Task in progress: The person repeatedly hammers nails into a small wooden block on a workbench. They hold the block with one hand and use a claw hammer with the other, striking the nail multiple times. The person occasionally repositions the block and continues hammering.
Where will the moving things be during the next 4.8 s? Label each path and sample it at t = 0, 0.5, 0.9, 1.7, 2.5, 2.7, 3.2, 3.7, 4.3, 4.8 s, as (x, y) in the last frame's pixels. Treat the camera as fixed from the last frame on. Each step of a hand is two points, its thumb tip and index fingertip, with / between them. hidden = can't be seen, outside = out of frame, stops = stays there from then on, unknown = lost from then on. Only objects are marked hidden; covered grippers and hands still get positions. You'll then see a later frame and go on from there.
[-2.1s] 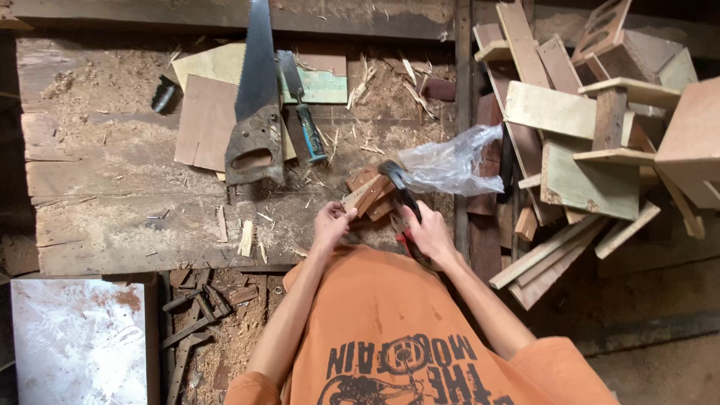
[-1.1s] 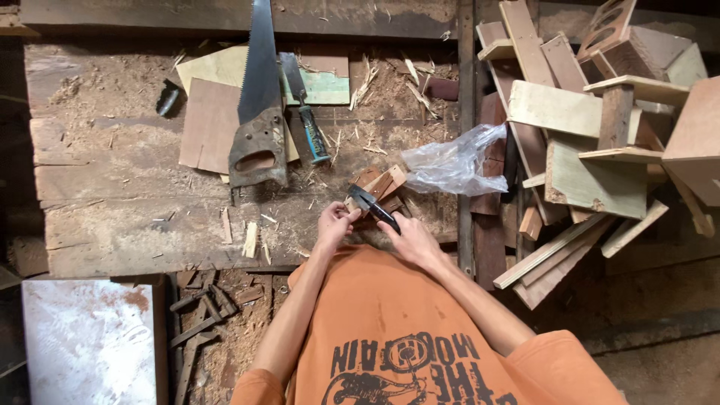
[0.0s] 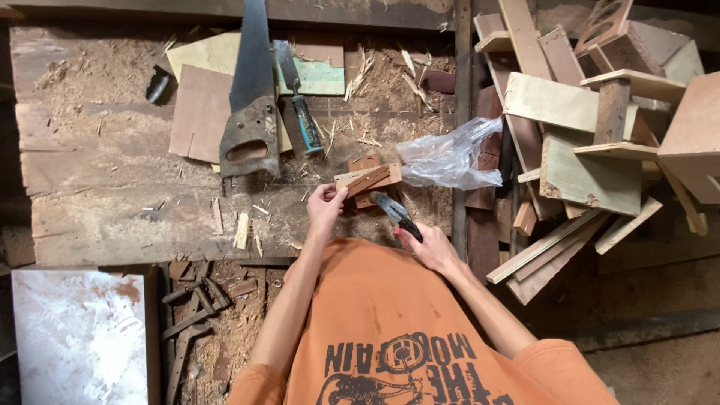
claw hammer with black handle: (398, 216) (419, 208) (418, 211) (401, 211) (404, 212) (411, 206) (419, 211) (413, 209) (399, 206) (397, 203)
small nailed wooden block: (368, 180) (380, 178) (380, 178) (380, 178) (380, 178) (380, 178) (387, 172) stops
left hand: (345, 189)/(338, 186) (296, 199)/(297, 207) (294, 201)/(288, 198) (293, 201)/(291, 201) (316, 189)/(314, 179) (329, 192)/(326, 183) (369, 181)/(370, 172) stops
right hand: (401, 231)/(399, 232) (420, 224)/(418, 221) (415, 227)/(415, 228) (400, 230)/(405, 231) (402, 230)/(408, 233) (407, 225)/(413, 224) (417, 227)/(419, 228) (410, 225)/(413, 227) (399, 223)/(404, 221) (399, 222)/(400, 223)

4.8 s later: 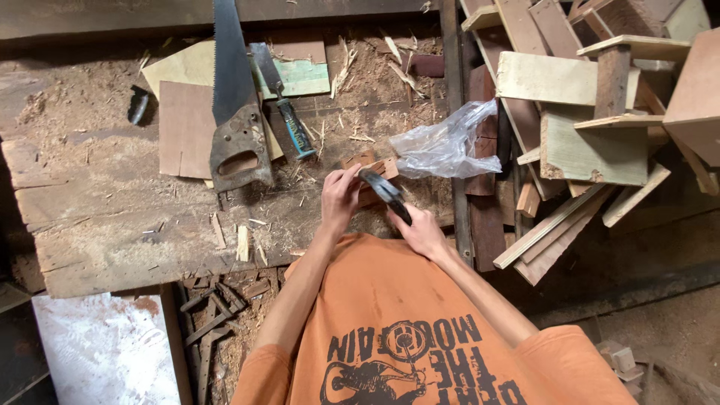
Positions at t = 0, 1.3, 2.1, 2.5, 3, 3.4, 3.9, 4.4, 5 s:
left hand: (359, 183)/(358, 166) (362, 196)/(354, 179) stops

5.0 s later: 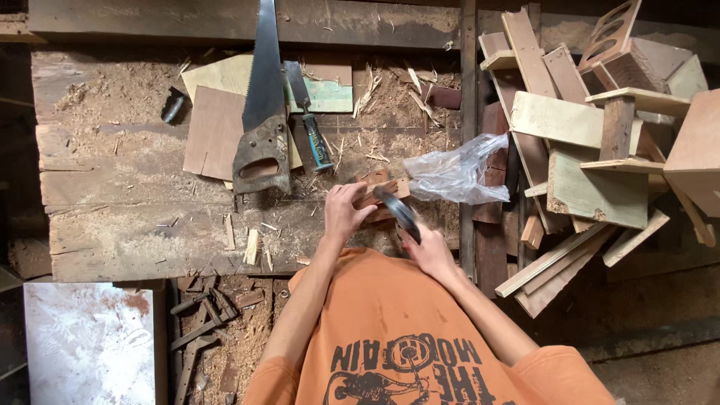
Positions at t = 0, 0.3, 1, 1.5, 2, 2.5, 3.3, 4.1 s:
claw hammer with black handle: (399, 213) (412, 202) (403, 204) (398, 205) (397, 209) (399, 210) (408, 207) (426, 227)
left hand: (375, 208)/(365, 182) (374, 208)/(358, 175) (375, 208)/(360, 174) (374, 208)/(360, 174) (374, 208)/(361, 178) (372, 211)/(361, 177) (370, 212)/(359, 189) (375, 205)/(343, 178)
right hand: (405, 232)/(407, 229) (410, 225)/(410, 220) (407, 222)/(412, 222) (400, 225)/(405, 230) (400, 229)/(403, 231) (400, 227)/(404, 229) (409, 229)/(410, 233) (425, 244)/(430, 253)

